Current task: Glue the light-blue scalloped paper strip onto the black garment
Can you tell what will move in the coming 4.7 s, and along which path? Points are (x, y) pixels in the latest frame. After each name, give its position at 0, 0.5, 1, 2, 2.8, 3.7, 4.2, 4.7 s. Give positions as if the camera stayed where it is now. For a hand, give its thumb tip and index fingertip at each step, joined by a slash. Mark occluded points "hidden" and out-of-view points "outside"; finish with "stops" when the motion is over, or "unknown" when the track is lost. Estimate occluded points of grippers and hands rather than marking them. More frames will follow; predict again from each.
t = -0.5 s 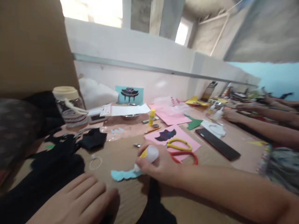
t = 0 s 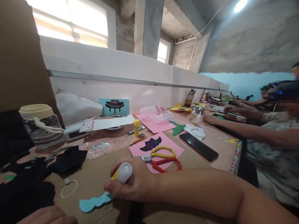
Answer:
white glue bottle with yellow label: (122, 174) (125, 171) (121, 173) (115, 177) (113, 180) (118, 179) (122, 178) (121, 177)
right hand: (94, 199)/(114, 182) (105, 185)/(114, 178) (105, 182)/(112, 177) (94, 189)/(108, 186) (90, 195)/(107, 188) (96, 194)/(110, 188) (102, 190)/(115, 185) (102, 191)/(113, 186)

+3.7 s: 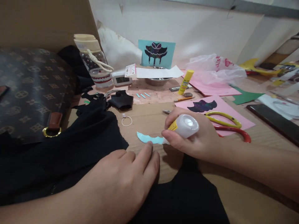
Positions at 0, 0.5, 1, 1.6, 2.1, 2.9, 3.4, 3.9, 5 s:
white glue bottle with yellow label: (183, 128) (188, 128) (188, 127) (207, 126) (194, 128) (200, 128) (189, 130) (195, 132) (196, 129)
right hand: (159, 133)/(171, 133) (165, 132)/(176, 132) (164, 133)/(174, 132) (181, 126)/(190, 127) (171, 133)/(181, 132) (174, 132)/(184, 130) (165, 137)/(176, 133) (169, 135)/(179, 134) (172, 134)/(180, 130)

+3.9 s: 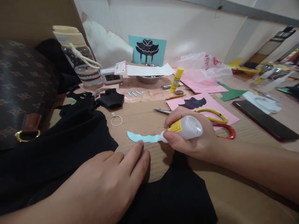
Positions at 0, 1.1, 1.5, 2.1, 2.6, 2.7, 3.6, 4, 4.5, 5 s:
white glue bottle with yellow label: (183, 129) (184, 126) (187, 123) (169, 123) (177, 123) (182, 124) (185, 121) (194, 118) (183, 122) (187, 120)
right hand: (158, 133)/(168, 132) (160, 132)/(169, 127) (161, 129)/(170, 125) (146, 130)/(160, 128) (155, 128)/(166, 128) (159, 128)/(169, 128) (164, 126)/(174, 126) (173, 119)/(183, 122) (162, 127)/(170, 124) (166, 124)/(177, 124)

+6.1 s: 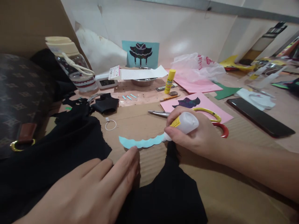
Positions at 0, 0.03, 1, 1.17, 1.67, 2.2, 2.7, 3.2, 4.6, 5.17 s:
white glue bottle with yellow label: (183, 124) (183, 124) (185, 123) (186, 121) (184, 124) (188, 124) (185, 126) (188, 121) (189, 114) (187, 114)
right hand: (162, 130)/(172, 129) (162, 130)/(172, 129) (163, 129)/(174, 129) (165, 126)/(178, 126) (162, 130)/(171, 130) (165, 128)/(175, 128) (163, 133)/(172, 131) (166, 125)/(177, 125) (171, 114)/(182, 115) (168, 118)/(179, 118)

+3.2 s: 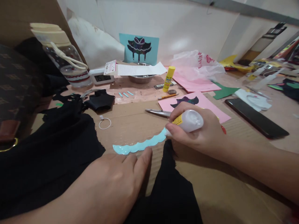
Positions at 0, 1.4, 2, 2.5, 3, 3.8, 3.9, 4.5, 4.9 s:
white glue bottle with yellow label: (186, 122) (188, 114) (186, 114) (177, 120) (177, 120) (180, 118) (180, 117) (190, 110) (182, 114)
right hand: (164, 125)/(175, 125) (169, 113)/(180, 114) (166, 117)/(177, 118) (156, 125)/(167, 125) (157, 124)/(167, 124) (159, 122)/(170, 121) (160, 120)/(171, 120) (167, 113)/(179, 113) (161, 117)/(173, 118)

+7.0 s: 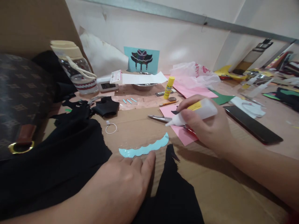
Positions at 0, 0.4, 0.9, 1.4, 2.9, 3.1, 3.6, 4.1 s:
white glue bottle with yellow label: (196, 112) (175, 99) (152, 92) (150, 94) stops
left hand: (134, 180)/(153, 158) (143, 177)/(151, 158) (143, 177)/(151, 159) (142, 173)/(153, 154) (113, 155)/(111, 157) (110, 153)/(119, 151) (111, 156)/(119, 152) (116, 153)/(110, 154)
right hand: (176, 111)/(179, 111) (169, 94)/(162, 90) (144, 93)/(146, 91) (169, 114)/(166, 112) (171, 133)/(167, 133) (170, 134)/(166, 133) (173, 129)/(169, 130) (175, 138)/(172, 137)

